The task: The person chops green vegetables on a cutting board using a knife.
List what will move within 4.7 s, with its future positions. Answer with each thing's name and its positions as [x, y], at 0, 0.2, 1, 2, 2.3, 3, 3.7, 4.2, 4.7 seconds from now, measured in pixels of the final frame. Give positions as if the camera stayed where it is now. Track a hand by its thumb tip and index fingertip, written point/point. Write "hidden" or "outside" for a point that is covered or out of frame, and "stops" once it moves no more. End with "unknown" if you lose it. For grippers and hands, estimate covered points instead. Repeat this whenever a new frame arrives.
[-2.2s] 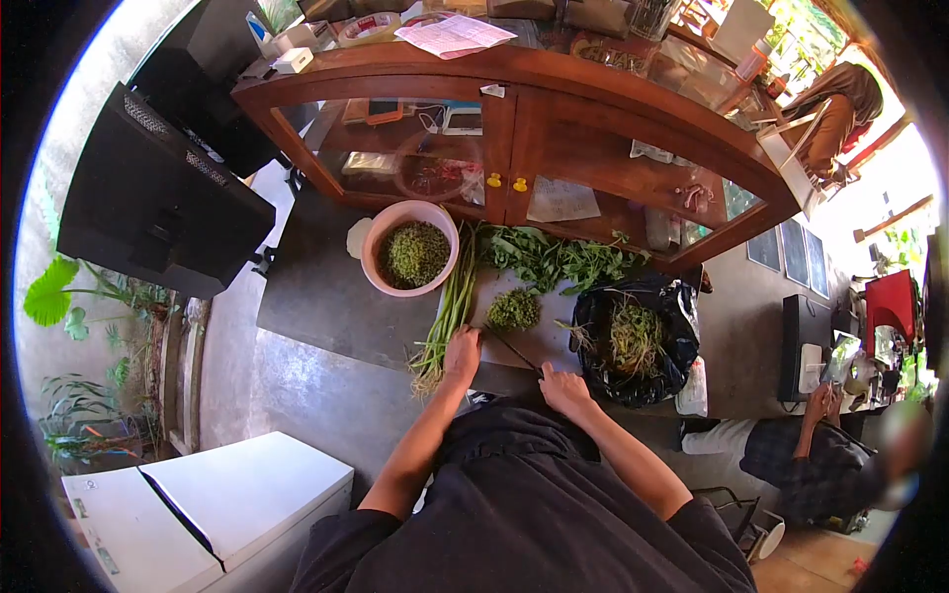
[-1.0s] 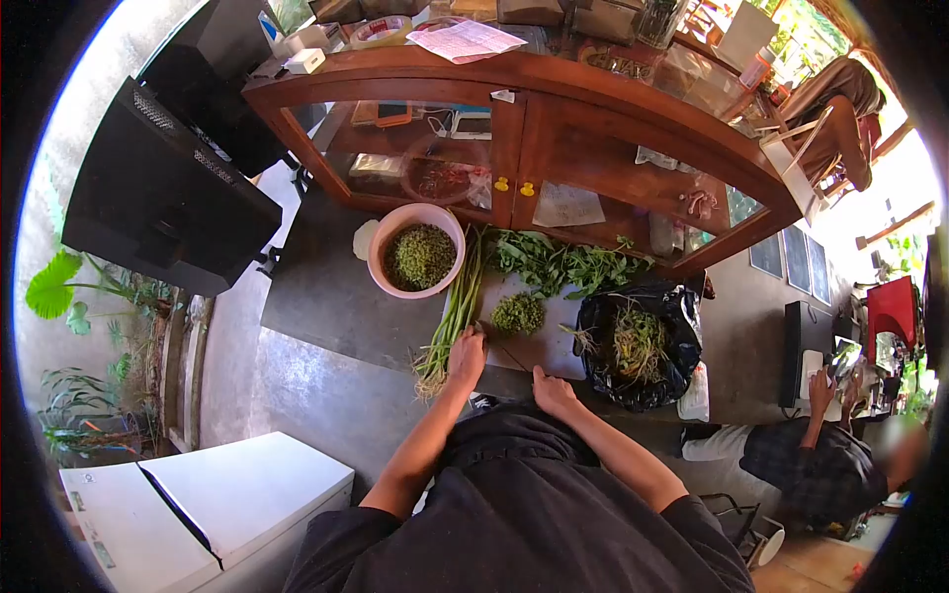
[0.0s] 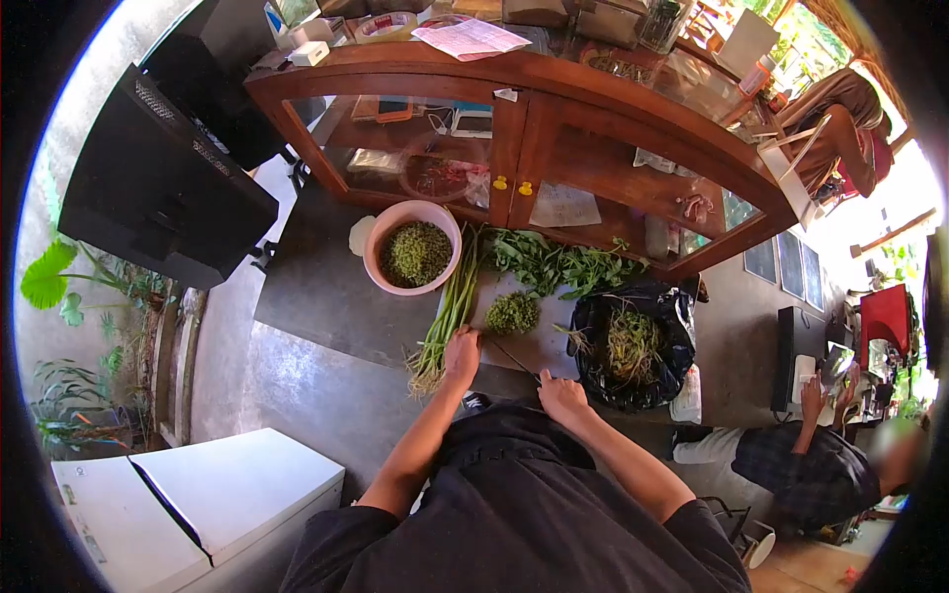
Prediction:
right hand: [540, 386]/[550, 378] [537, 384]/[543, 369] [530, 376]/[535, 365] [541, 390]/[550, 379] [528, 381]/[536, 369] [531, 379]/[541, 369] [534, 389]/[546, 378] [533, 390]/[540, 383] [538, 389]/[543, 375]

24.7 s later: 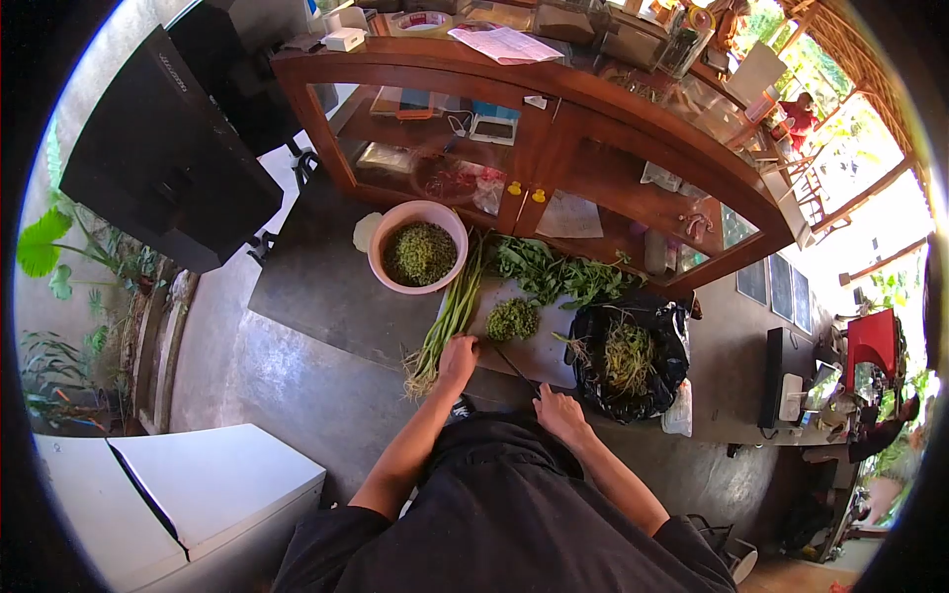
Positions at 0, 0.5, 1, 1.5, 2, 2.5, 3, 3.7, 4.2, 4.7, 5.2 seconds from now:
right hand: [537, 398]/[548, 390] [537, 394]/[546, 381] [537, 392]/[543, 383] [533, 392]/[541, 384] [534, 395]/[543, 386] [537, 396]/[544, 383] [533, 395]/[538, 384] [530, 390]/[540, 384] [534, 399]/[545, 391] [523, 388]/[530, 377] [523, 389]/[528, 374]

